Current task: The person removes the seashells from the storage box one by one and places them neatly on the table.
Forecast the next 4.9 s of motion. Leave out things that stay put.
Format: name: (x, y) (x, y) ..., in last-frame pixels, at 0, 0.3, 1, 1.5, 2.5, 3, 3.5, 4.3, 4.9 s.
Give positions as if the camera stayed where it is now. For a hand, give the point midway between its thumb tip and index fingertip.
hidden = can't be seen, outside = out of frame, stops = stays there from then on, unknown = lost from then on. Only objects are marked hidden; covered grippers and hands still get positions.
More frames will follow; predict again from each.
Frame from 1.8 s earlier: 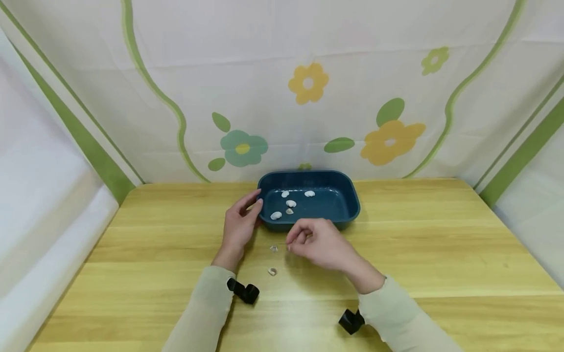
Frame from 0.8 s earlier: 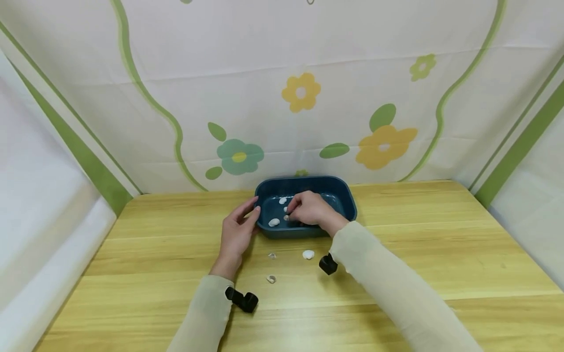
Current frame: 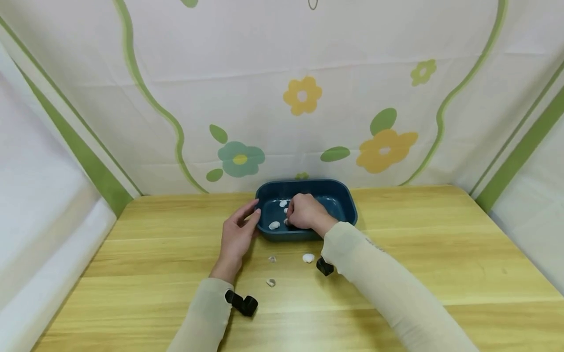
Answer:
small brownish seashell: (286, 222) (286, 222) (286, 224) (286, 224) (286, 222) (287, 200) (286, 224) (304, 271) (311, 280)
right hand: (288, 223) (286, 222) (285, 225) (285, 224) (284, 223) (286, 200) (285, 224) (303, 273) (311, 283)

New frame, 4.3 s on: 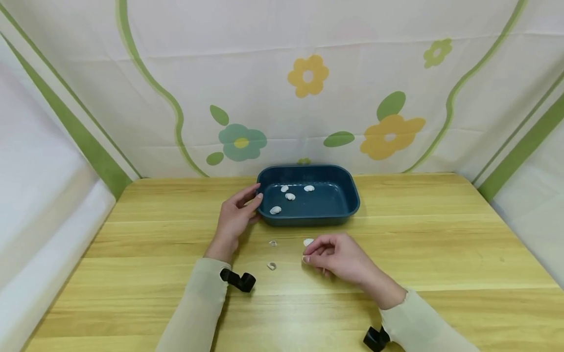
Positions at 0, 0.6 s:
small brownish seashell: (306, 258) (312, 268)
right hand: (304, 260) (313, 270)

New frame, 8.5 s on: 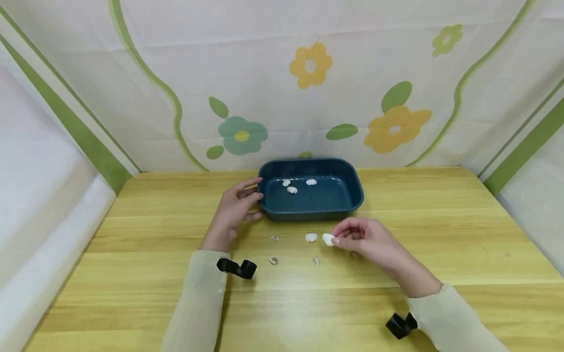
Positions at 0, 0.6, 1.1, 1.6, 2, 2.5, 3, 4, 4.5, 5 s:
white oval seashell: (329, 240) (343, 254) (349, 256) stops
right hand: (333, 240) (348, 254) (353, 256) (354, 254) (355, 256) (357, 256) (352, 260) (357, 250) (347, 227) (320, 182)

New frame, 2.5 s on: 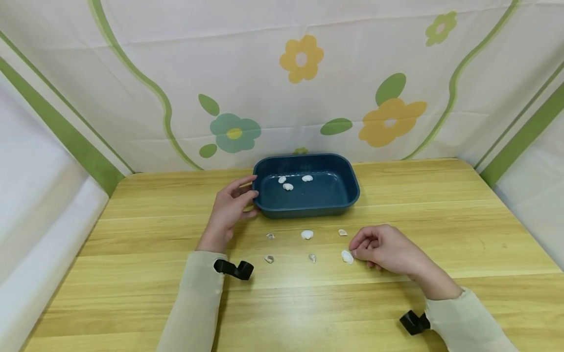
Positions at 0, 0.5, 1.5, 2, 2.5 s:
right hand: (353, 253) (349, 257) (353, 246) (342, 224) (315, 179)

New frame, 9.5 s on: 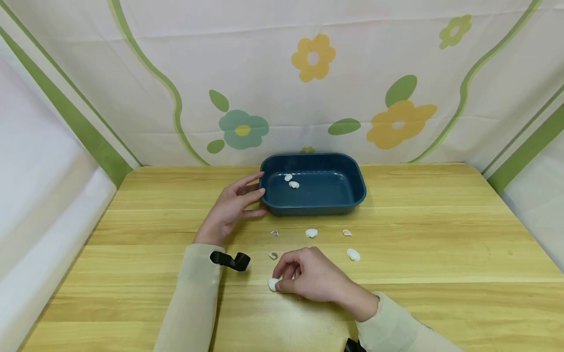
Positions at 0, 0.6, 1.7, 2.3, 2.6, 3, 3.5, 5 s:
right hand: (274, 288) (274, 292) (275, 290) (276, 290) (276, 289) (276, 280) (290, 254) (294, 184)

